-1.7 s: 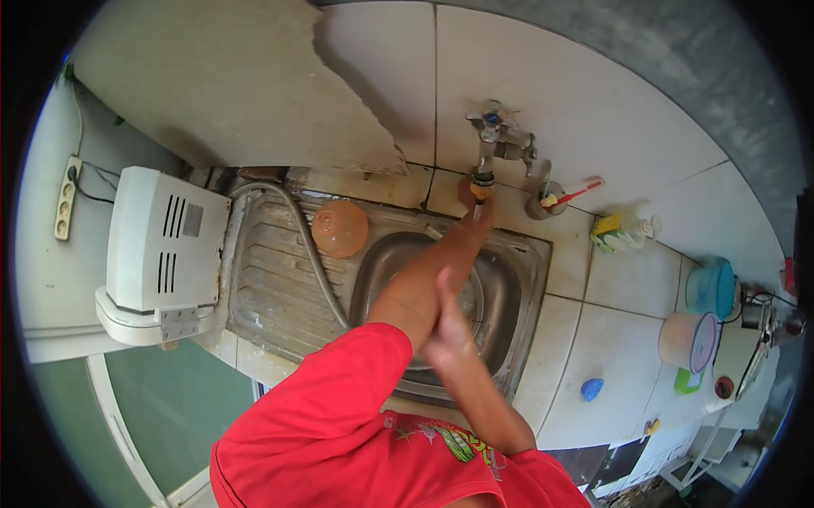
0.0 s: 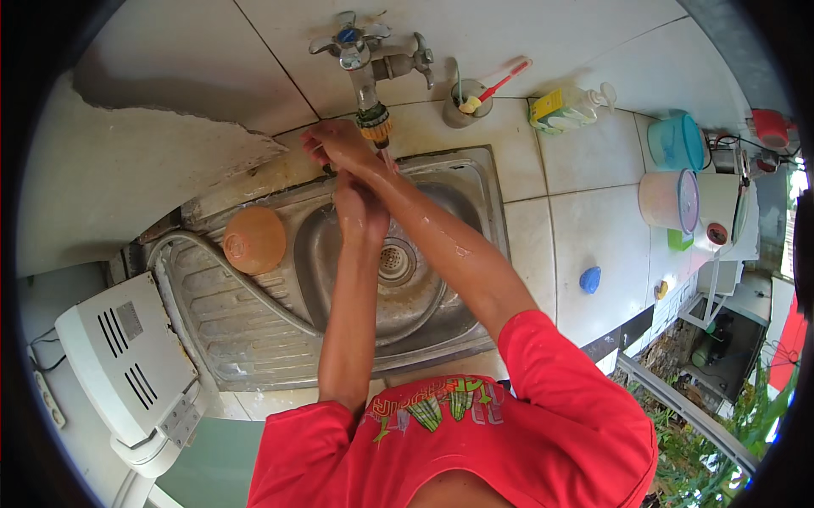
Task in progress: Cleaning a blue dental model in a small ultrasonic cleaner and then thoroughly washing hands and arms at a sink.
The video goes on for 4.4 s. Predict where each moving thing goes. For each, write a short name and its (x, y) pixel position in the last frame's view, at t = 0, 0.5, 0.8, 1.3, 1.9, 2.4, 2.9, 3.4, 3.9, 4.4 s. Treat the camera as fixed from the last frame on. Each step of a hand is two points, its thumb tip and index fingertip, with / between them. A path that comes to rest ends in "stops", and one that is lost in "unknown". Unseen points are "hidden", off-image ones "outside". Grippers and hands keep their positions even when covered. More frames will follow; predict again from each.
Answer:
left hand: (350, 166)/(372, 151) (478, 235)/(502, 220) (443, 225)/(467, 211) (432, 190)/(457, 215) (390, 145)/(396, 151) (406, 141)/(414, 152) (481, 262)/(490, 254) (420, 185)/(418, 170) (411, 180)/(389, 167) (423, 205)/(455, 197)
right hand: (312, 125)/(307, 133) (330, 144)/(335, 139) (328, 146)/(332, 142) (323, 144)/(328, 139) (340, 138)/(344, 133) (337, 131)/(342, 130) (333, 138)/(340, 135) (383, 183)/(377, 174) (386, 144)/(392, 161) (341, 103)/(341, 112)

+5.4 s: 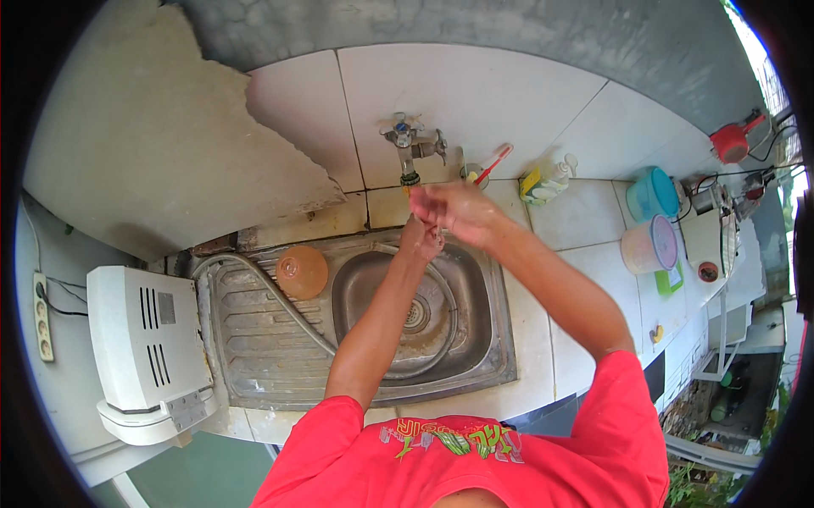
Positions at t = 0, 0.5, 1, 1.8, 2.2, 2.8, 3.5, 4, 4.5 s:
metal faucet cross handle with blue cap: (402, 130) (402, 130) (402, 130) (402, 130) (402, 130) (400, 131) (398, 129) (499, 244) (499, 244)
left hand: (422, 209)/(425, 213) (394, 227)/(391, 218) (379, 162)/(372, 150) (401, 152)/(376, 138) (406, 147)/(382, 133) (410, 139)/(382, 126) (390, 132)/(368, 113) (413, 329)/(428, 306) (413, 378)/(397, 349)
right hand: (430, 189)/(417, 191) (454, 167)/(446, 165) (418, 218)/(416, 217) (431, 207)/(420, 208) (422, 213)/(417, 212) (431, 96)/(416, 94) (568, 336)/(563, 327) (544, 389)/(519, 392) (471, 384)/(474, 380)

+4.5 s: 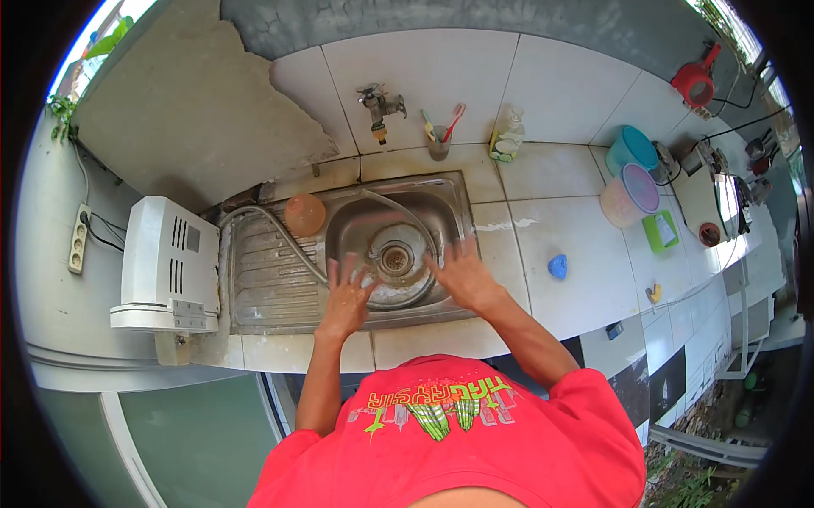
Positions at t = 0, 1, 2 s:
left hand: (382, 293)/(369, 265) (387, 325)/(384, 301) (359, 320)/(359, 289)
right hand: (418, 276)/(425, 279) outside (506, 483)/(511, 438)

